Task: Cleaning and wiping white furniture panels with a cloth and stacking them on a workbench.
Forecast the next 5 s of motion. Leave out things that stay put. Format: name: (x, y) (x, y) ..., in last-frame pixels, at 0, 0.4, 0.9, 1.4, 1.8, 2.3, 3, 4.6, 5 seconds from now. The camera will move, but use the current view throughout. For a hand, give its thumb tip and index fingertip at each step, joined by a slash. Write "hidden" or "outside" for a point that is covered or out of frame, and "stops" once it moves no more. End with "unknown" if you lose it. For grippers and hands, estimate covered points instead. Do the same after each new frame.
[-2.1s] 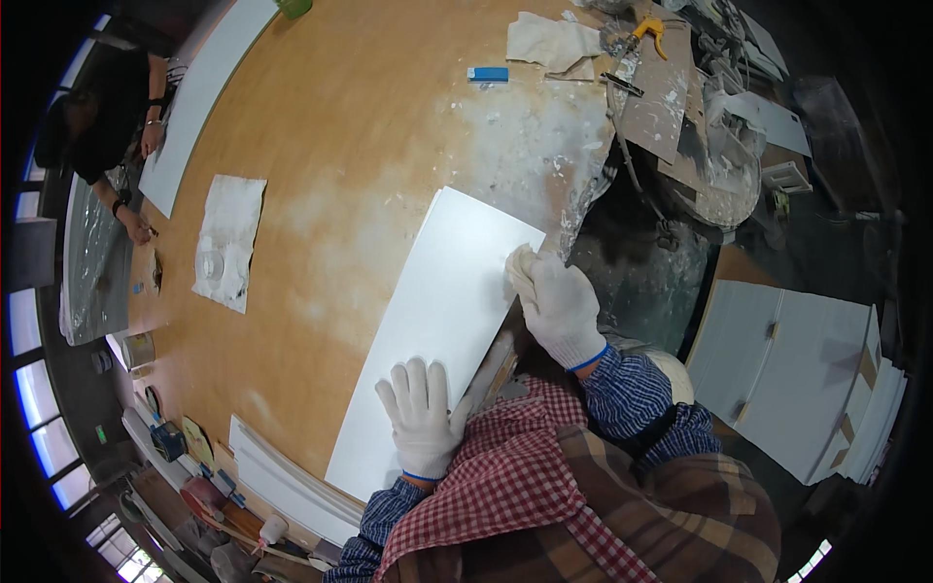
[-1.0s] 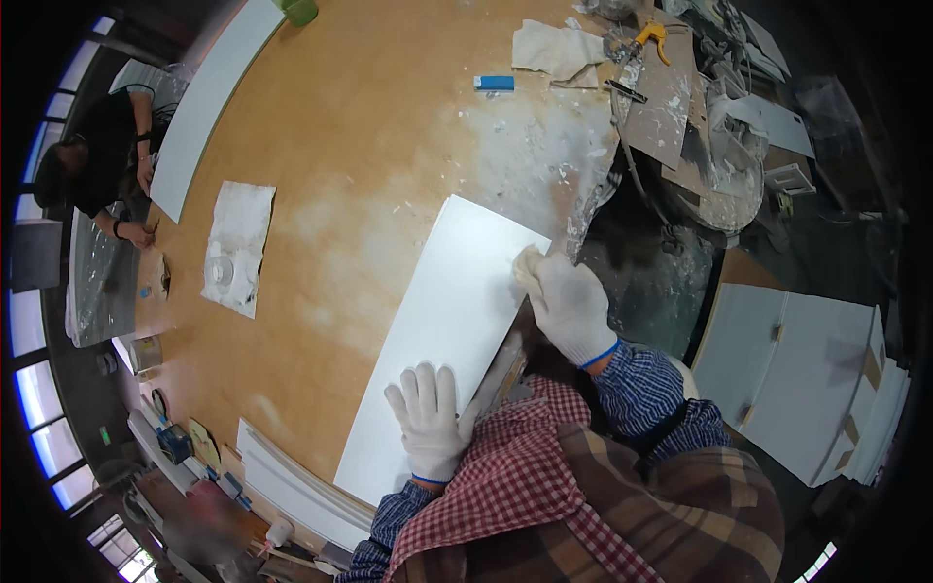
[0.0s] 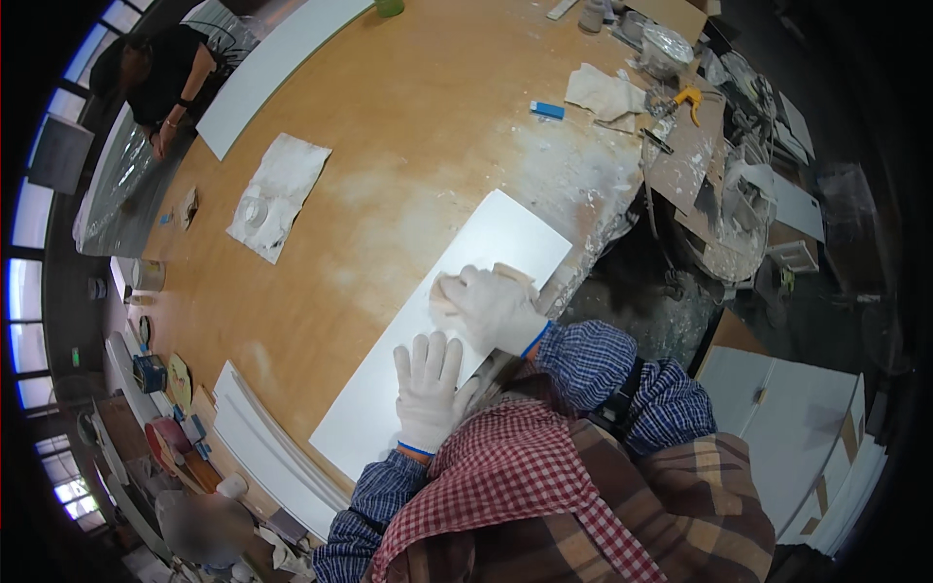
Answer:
beige wiping cloth: (449, 296) (513, 201) (343, 347) (379, 451) (544, 241) (627, 287) (592, 277) (403, 323) (534, 150)
left hand: (474, 384)/(451, 344) (473, 383)/(444, 344) (393, 458)/(348, 457) (391, 449)/(349, 442) (387, 413)/(330, 392) (442, 437)/(404, 409) (346, 404)/(347, 389) (367, 410)/(350, 390) (377, 404)/(349, 387)
right hand: (459, 310)/(453, 295) (494, 185)/(487, 164) (351, 357)/(333, 343) (399, 471)/(387, 472) (539, 249)/(539, 232) (625, 272)/(629, 278) (581, 281)/(589, 259) (407, 334)/(400, 326) (517, 152)/(516, 140)

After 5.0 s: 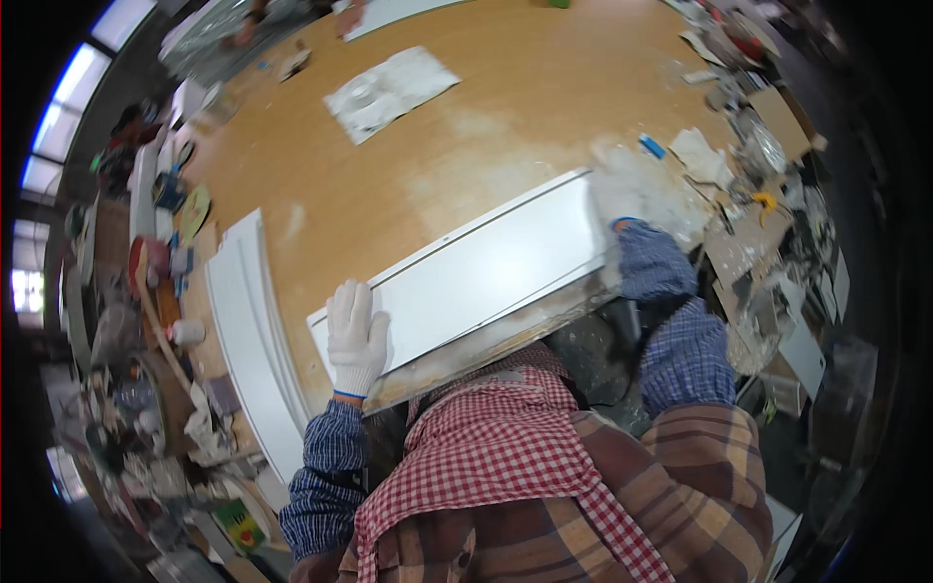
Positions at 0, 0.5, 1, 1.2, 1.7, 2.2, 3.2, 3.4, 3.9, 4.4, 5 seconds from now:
beige wiping cloth: (609, 168) (369, 266) (419, 314) (486, 234) (324, 317) (482, 229) (625, 227) (643, 227) (621, 229) (600, 236) (480, 248)
white grooved furniture panel: (469, 277) (469, 277) (469, 277) (469, 277) (469, 277) (460, 278) (488, 296) (469, 303) (275, 366) (259, 392) (248, 385)
left hand: (379, 318)/(363, 289) (372, 386)/(323, 357) (371, 382)/(323, 357) (375, 380)/(326, 352) (369, 378)/(332, 354) (360, 376)/(338, 366) (411, 363)/(429, 358) (395, 373)/(410, 362) (299, 469)/(304, 446) (301, 487)/(308, 467) (303, 408)/(303, 398)
right hand: (595, 163)/(598, 153) (376, 274)/(367, 259) (417, 328)/(416, 319) (474, 246)/(480, 233) (335, 349)/(326, 338) (468, 239)/(467, 222) (617, 217)/(623, 201) (617, 225)/(623, 207) (635, 205)/(638, 194) (605, 211)/(602, 203) (462, 249)/(468, 236)

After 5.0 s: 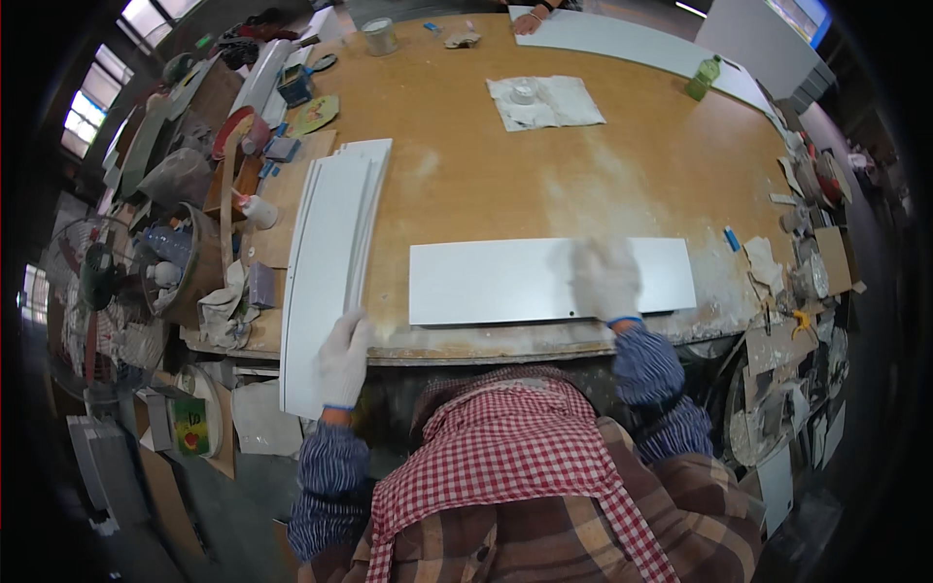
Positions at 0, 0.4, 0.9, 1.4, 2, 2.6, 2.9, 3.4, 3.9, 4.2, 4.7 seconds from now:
beige wiping cloth: (592, 262) (546, 265) (513, 274) (609, 229) (439, 333) (405, 309) (510, 256) (688, 308) (712, 339) (723, 343) (506, 281)
left hand: (358, 329)/(359, 322) (405, 284)/(384, 264) (402, 282)/(382, 261) (411, 292)/(391, 274) (425, 337)/(400, 304) (416, 343)/(400, 322) (411, 318)/(384, 279) (504, 316)/(486, 273) (492, 319)/(502, 290) (497, 264)/(492, 249) (471, 277)/(459, 260)
right hand: (579, 256)/(585, 249) (538, 280)/(536, 269) (517, 292)/(518, 285) (600, 237)/(612, 231) (443, 347)/(430, 338) (404, 327)/(395, 314) (502, 271)/(498, 259) (691, 296)/(702, 290) (717, 326)/(729, 321) (731, 332)/(739, 328) (510, 290)/(512, 272)

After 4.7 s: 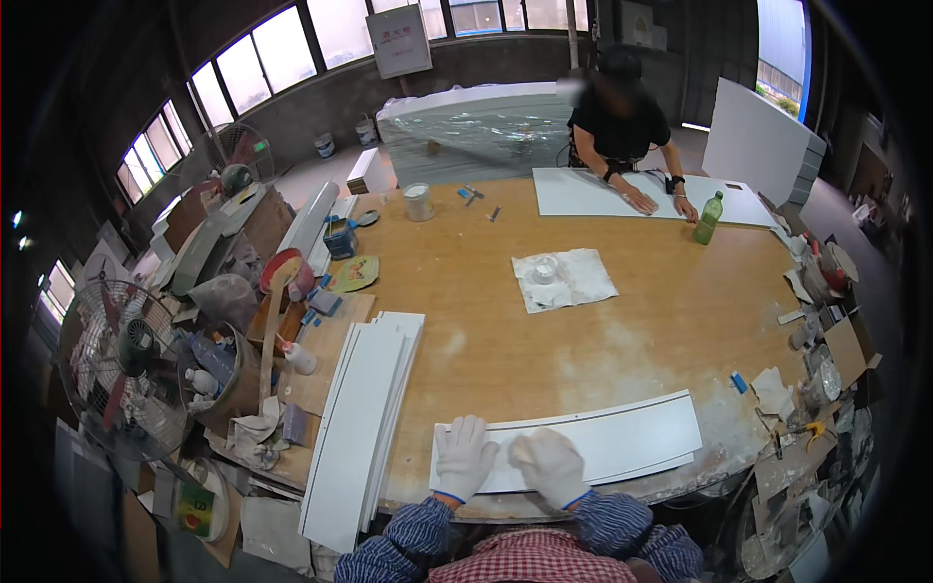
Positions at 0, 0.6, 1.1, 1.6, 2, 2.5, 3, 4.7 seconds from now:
beige wiping cloth: (526, 450) (652, 418) (644, 409) (533, 407) (448, 486) (493, 451) (681, 411) (701, 412)
white grooved furniture panel: (576, 447) (564, 454) (565, 445) (569, 446) (566, 444) (576, 441) (571, 444) (510, 481)
left hand: (495, 444)/(486, 430) (487, 454)/(478, 437) (435, 468)/(410, 445) (460, 498)/(429, 445) (460, 492)/(426, 449) (454, 463)/(443, 428) (482, 450)/(479, 420) (387, 530)/(408, 532)
right hand: (530, 458)/(532, 443) (643, 421)/(655, 415) (631, 413)/(639, 404) (528, 413)/(531, 405) (445, 506)/(439, 496) (487, 465)/(489, 452) (671, 409)/(677, 405) (696, 397)/(705, 386)

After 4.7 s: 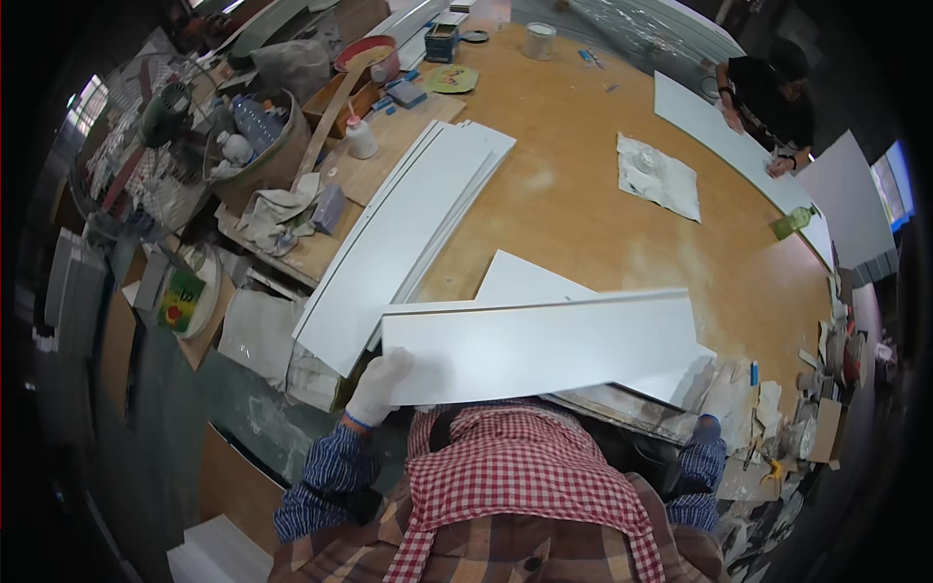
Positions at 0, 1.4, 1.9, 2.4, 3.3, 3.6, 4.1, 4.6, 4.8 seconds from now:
beige wiping cloth: (722, 379) (483, 296) (703, 380) (562, 304) (706, 440) (711, 438) (565, 326) (681, 304) (570, 301)
white grooved furniture panel: (539, 347) (396, 239) (385, 230) stops
white grooved furniture panel: (542, 284) (542, 284) (542, 284) (542, 284) (611, 361) (606, 334) (596, 350) (580, 356) (593, 355)
left hand: (398, 355)/(416, 364) (405, 308)/(411, 322) (479, 284)/(476, 269) (467, 279)/(462, 257) (476, 351)/(513, 340) (492, 313)/(500, 308) (466, 342)/(471, 340) (457, 352)/(461, 354) (454, 333)/(484, 347)
right hand: (727, 362)/(735, 358) (477, 312)/(471, 294) (698, 376)/(704, 378) (548, 319)/(548, 304) (705, 435)/(707, 442) (706, 434)/(716, 436) (551, 340)/(545, 330) (672, 302)/(682, 294) (564, 311)/(566, 292)

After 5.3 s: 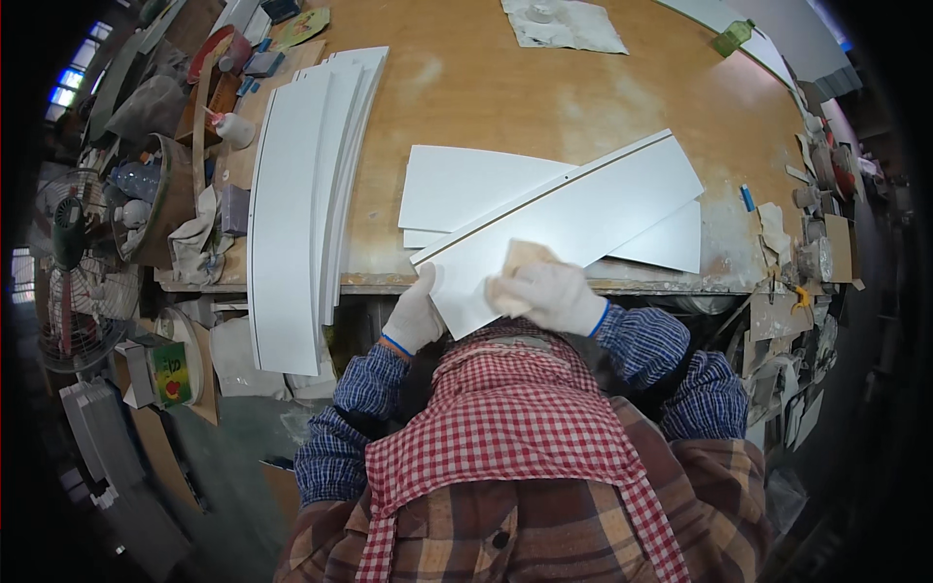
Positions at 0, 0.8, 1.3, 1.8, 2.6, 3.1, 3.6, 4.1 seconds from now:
beige wiping cloth: (519, 271) (436, 231) (592, 194) (701, 217) (623, 193) (536, 208) (498, 184) (686, 177)
white grooved furniture panel: (566, 230) (578, 223) (559, 221) (525, 211) (291, 221) (289, 213) stops
white grooved furniture panel: (481, 187) (481, 187) (481, 187) (481, 187) (481, 187) (551, 200) (569, 203) (563, 207)
left hand: (425, 261)/(455, 263) (448, 300)/(456, 280) (432, 284)/(443, 272) (380, 296)/(390, 275) (259, 361)/(277, 353) (448, 229)/(420, 195) (456, 267)/(420, 226) (446, 269)/(407, 222)
right hand: (524, 303)/(504, 288) (432, 259)/(417, 252) (578, 205)/(576, 201) (695, 199)/(701, 191) (609, 193)/(618, 196) (529, 218)/(528, 199) (505, 194)/(500, 188) (667, 172)/(675, 178)

